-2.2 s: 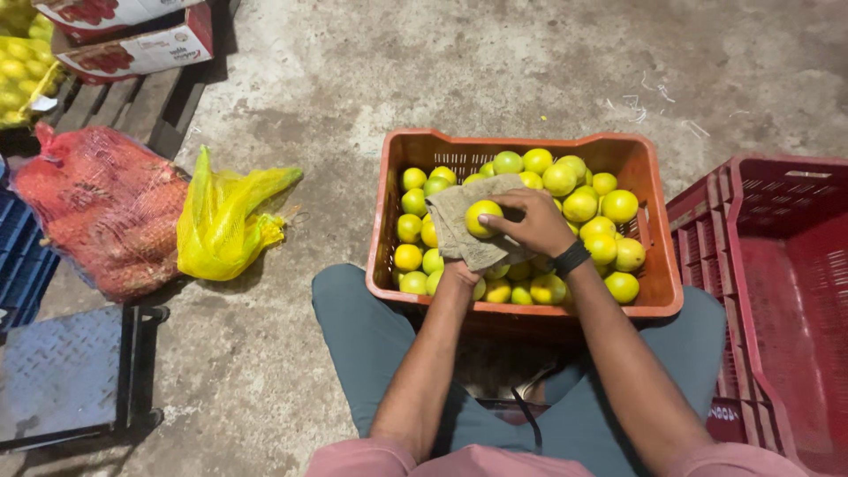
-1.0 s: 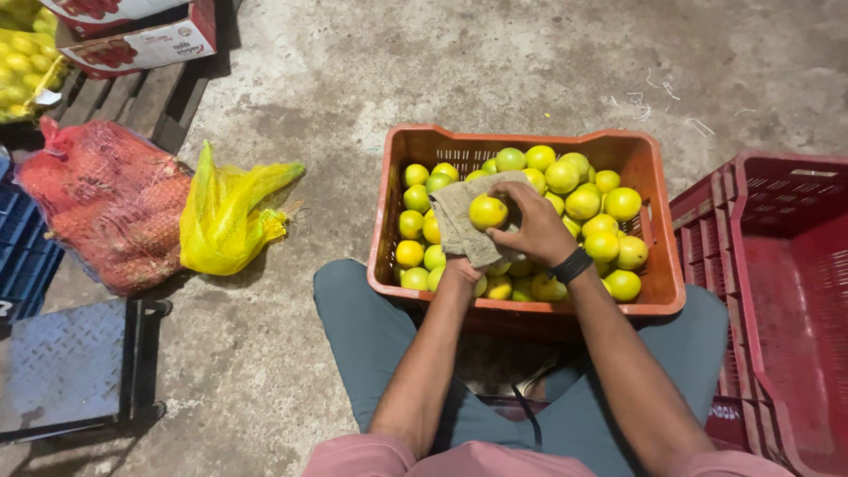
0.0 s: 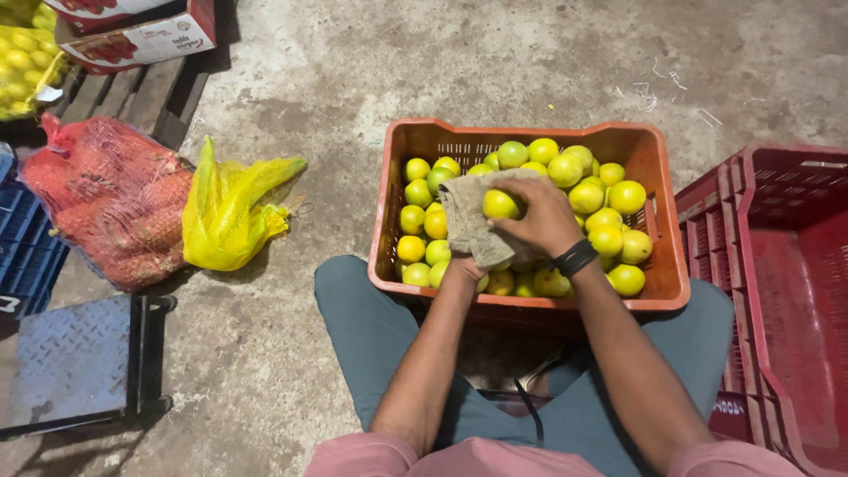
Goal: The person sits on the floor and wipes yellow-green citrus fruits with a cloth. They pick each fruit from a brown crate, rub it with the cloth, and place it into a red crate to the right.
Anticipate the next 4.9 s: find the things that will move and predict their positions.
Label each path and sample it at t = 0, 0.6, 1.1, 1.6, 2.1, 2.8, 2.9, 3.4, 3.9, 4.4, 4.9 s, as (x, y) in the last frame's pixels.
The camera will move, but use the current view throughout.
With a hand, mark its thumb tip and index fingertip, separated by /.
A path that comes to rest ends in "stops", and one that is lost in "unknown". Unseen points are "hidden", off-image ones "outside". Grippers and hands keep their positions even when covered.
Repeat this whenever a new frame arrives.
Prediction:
right hand: (491, 224)/(495, 187) (494, 223)/(488, 177) (488, 229)/(502, 176) (486, 235)/(503, 197) (482, 240)/(498, 194) (483, 230)/(491, 192) (481, 234)/(491, 191) (487, 222)/(496, 188) (489, 236)/(498, 198) stops

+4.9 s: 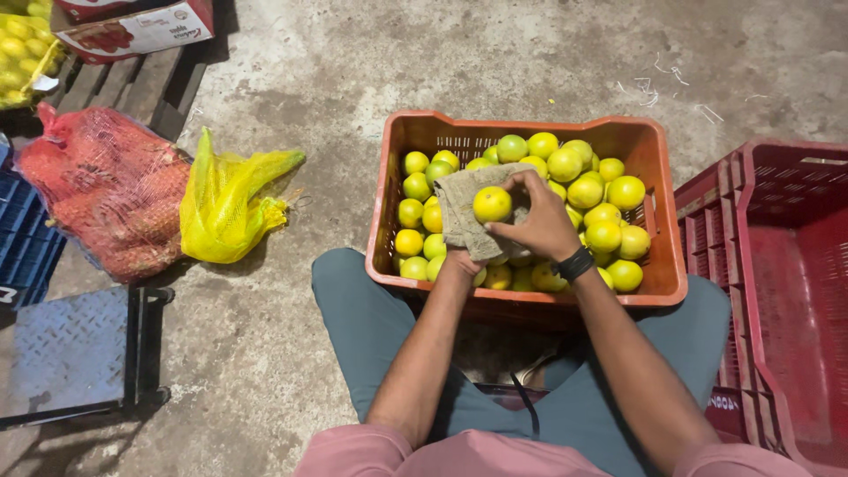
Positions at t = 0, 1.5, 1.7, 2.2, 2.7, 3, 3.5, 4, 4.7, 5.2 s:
grey-beige cloth: (474, 209) (478, 218) (480, 216) (495, 214) (476, 202) (472, 205) (481, 202) (466, 208) stops
yellow-green citrus fruit: (493, 204) (498, 213) (505, 197) (528, 248) (819, 287) (758, 278) hidden hidden hidden hidden
yellow-green citrus fruit: hidden hidden hidden hidden (551, 241) (551, 241) (559, 231) (490, 198) stops
left hand: (459, 196)/(494, 188) (460, 204)/(488, 194) (465, 202)/(492, 197) (457, 205)/(487, 193) (437, 207)/(469, 187) (432, 208)/(463, 188) (439, 201)/(472, 184) (446, 197)/(473, 182) stops
right hand: (488, 225)/(506, 182) (488, 225)/(489, 190) (494, 216)/(499, 166) (525, 273)/(513, 228) (817, 260)/(844, 272) outside (545, 245)/(564, 210) (489, 225)/(492, 180) (486, 209)/(498, 174) (482, 210)/(491, 177)

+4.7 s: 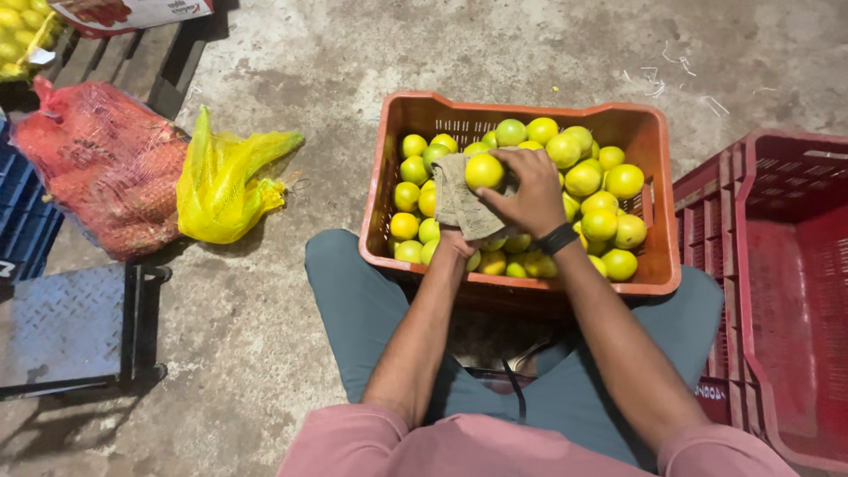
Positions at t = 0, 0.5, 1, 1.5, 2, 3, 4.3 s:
yellow-green citrus fruit: (484, 174) (482, 176) (484, 173) (476, 196) (470, 197) (479, 180) (473, 168)
left hand: (446, 177)/(474, 162) (443, 179)/(470, 164) (441, 183)/(468, 166) (449, 180)/(484, 175) (448, 185)/(482, 181) (443, 174)/(478, 163) (446, 183)/(474, 173)
right hand: (482, 190)/(496, 155) (478, 192)/(488, 158) (485, 165)/(494, 147) (474, 204)/(476, 176) (465, 211)/(473, 186) (478, 180)/(487, 153) (475, 174)/(483, 150)

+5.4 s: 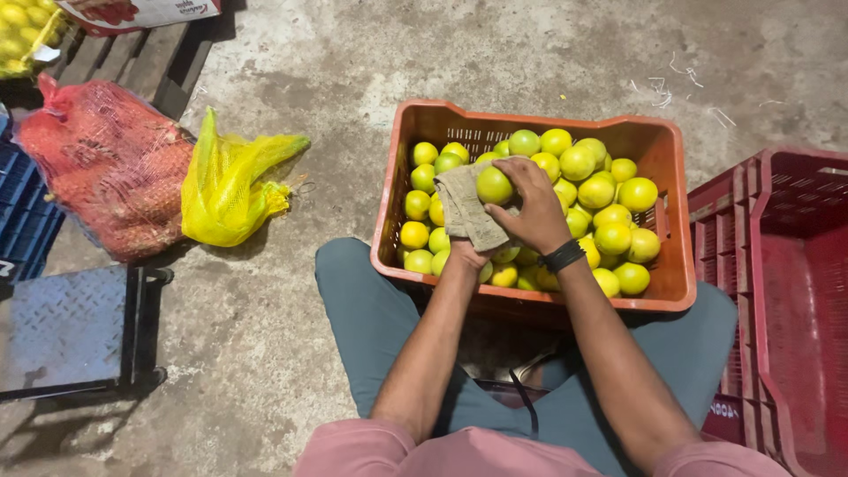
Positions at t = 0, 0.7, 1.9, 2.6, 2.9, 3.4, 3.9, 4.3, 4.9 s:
right hand: (488, 208)/(497, 164) (487, 213)/(493, 165) (484, 222)/(493, 182) (495, 210)/(502, 171) (497, 223)/(501, 178) (490, 228)/(494, 188) (494, 216)/(505, 170) (506, 173)/(507, 164) (495, 198)/(507, 170)

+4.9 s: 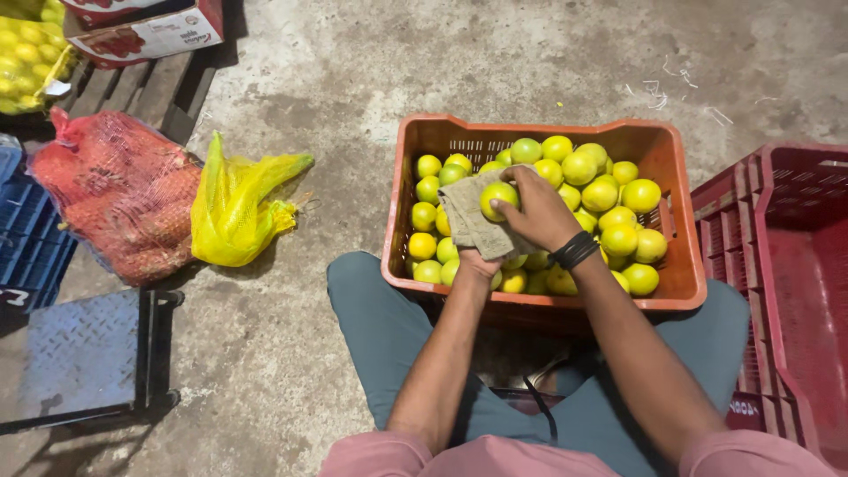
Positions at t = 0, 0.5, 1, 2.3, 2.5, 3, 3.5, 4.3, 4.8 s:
yellow-green citrus fruit: (498, 201) (491, 209) (492, 211) (499, 198) (495, 197) (495, 197) (497, 206) (519, 218) (500, 202)
right hand: (494, 204)/(504, 176) (492, 194)/(496, 180) (483, 227)/(486, 185) (495, 223)/(502, 183) (491, 218)/(501, 177) (495, 224)/(503, 180) (508, 229)/(498, 187) (516, 230)/(520, 191) (494, 205)/(522, 188)

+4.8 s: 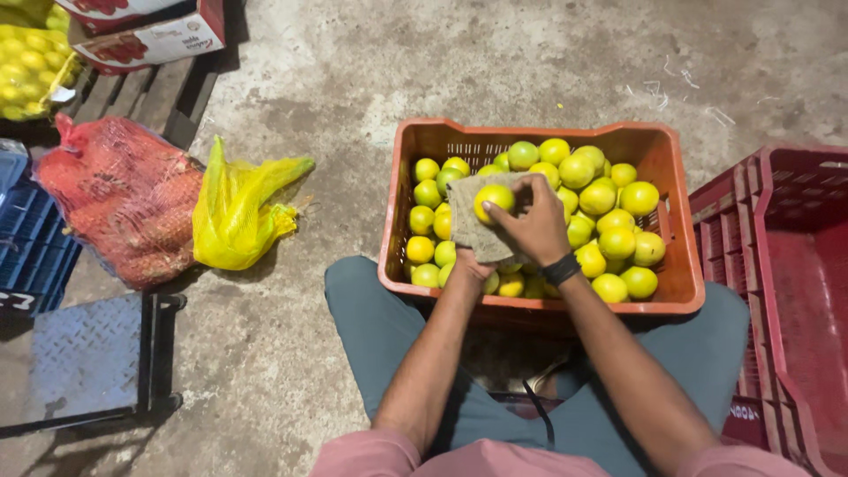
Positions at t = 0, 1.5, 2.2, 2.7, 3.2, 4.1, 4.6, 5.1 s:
yellow-green citrus fruit: (494, 204) (504, 199) (495, 220) (572, 234) outside stops
yellow-green citrus fruit: hidden hidden hidden hidden hidden (486, 204) (486, 220) (500, 189)
right hand: (488, 208)/(517, 190) (499, 222)/(503, 180) (492, 236)/(496, 201) unknown

